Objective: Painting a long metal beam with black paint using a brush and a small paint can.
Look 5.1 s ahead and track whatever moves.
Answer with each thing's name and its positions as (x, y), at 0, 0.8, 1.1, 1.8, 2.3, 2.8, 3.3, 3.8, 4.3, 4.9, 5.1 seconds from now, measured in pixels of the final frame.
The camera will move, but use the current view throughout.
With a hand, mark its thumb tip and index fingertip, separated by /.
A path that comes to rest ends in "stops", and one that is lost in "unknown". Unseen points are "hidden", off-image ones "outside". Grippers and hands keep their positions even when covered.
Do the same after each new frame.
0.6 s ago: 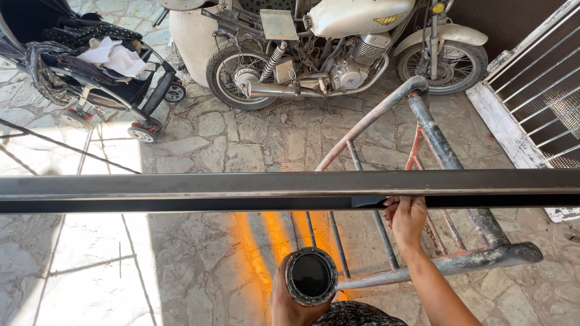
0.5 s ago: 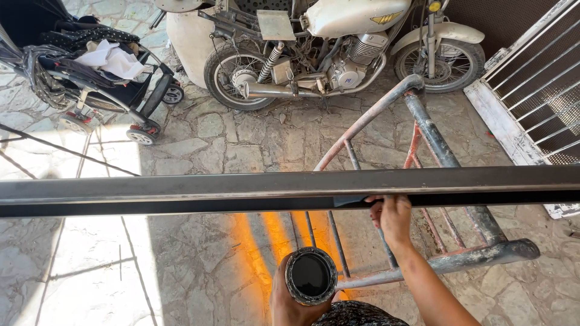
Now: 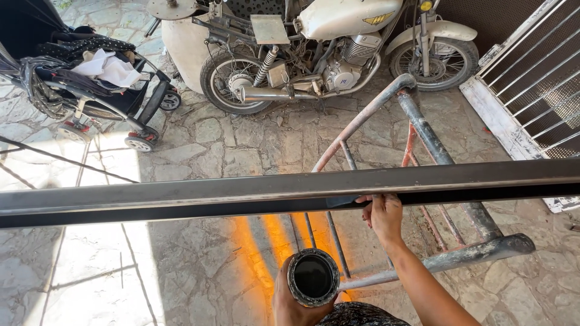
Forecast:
small can of black paint: (313, 277) (312, 281) (309, 282) (307, 282) (292, 291) (322, 273) (354, 265) (343, 261) (337, 265) (331, 269) (331, 269)
paintbrush with wooden handle: (359, 199) (358, 199) (382, 197) (331, 201) (346, 199) (421, 219) (372, 252) (401, 229) (391, 198) (404, 197) (385, 197)
left hand: (340, 295)/(297, 256) (341, 297)/(297, 259) (339, 299)/(294, 261) (333, 297)/(290, 261) (321, 305)/(278, 270) (343, 291)/(305, 247) (363, 289)/(331, 237) (355, 286)/(324, 237) (353, 286)/(316, 241) (349, 287)/(310, 246) (349, 289)/(310, 247)
right hand: (376, 192)/(361, 203) (369, 195)/(360, 207) (394, 193)/(392, 195) (349, 198)/(338, 201) (362, 196)/(354, 202) (446, 217)/(436, 222) (382, 248)/(372, 246) (427, 220)/(412, 237) (408, 196)/(393, 208) (416, 194)/(407, 204) (404, 196)/(398, 197)

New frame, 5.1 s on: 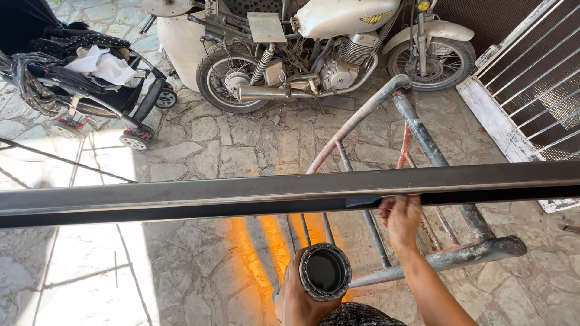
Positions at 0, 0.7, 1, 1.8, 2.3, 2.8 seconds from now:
small can of black paint: (324, 272) (321, 277) (321, 278) (323, 287) (317, 286) (315, 289)
paintbrush with wooden handle: (381, 199) (401, 197) (383, 199) (431, 194) (450, 197) (363, 197)
left hand: (342, 293)/(304, 249) (342, 293)/(303, 254) (345, 296)/(303, 255) (349, 303)/(309, 262) (341, 301)/(305, 261) (339, 299)/(299, 262)
right hand: (399, 198)/(394, 199) (415, 195)/(408, 200) (403, 195)/(394, 199) (447, 194)/(437, 199) (467, 201)/(460, 198) (382, 191)/(368, 200)

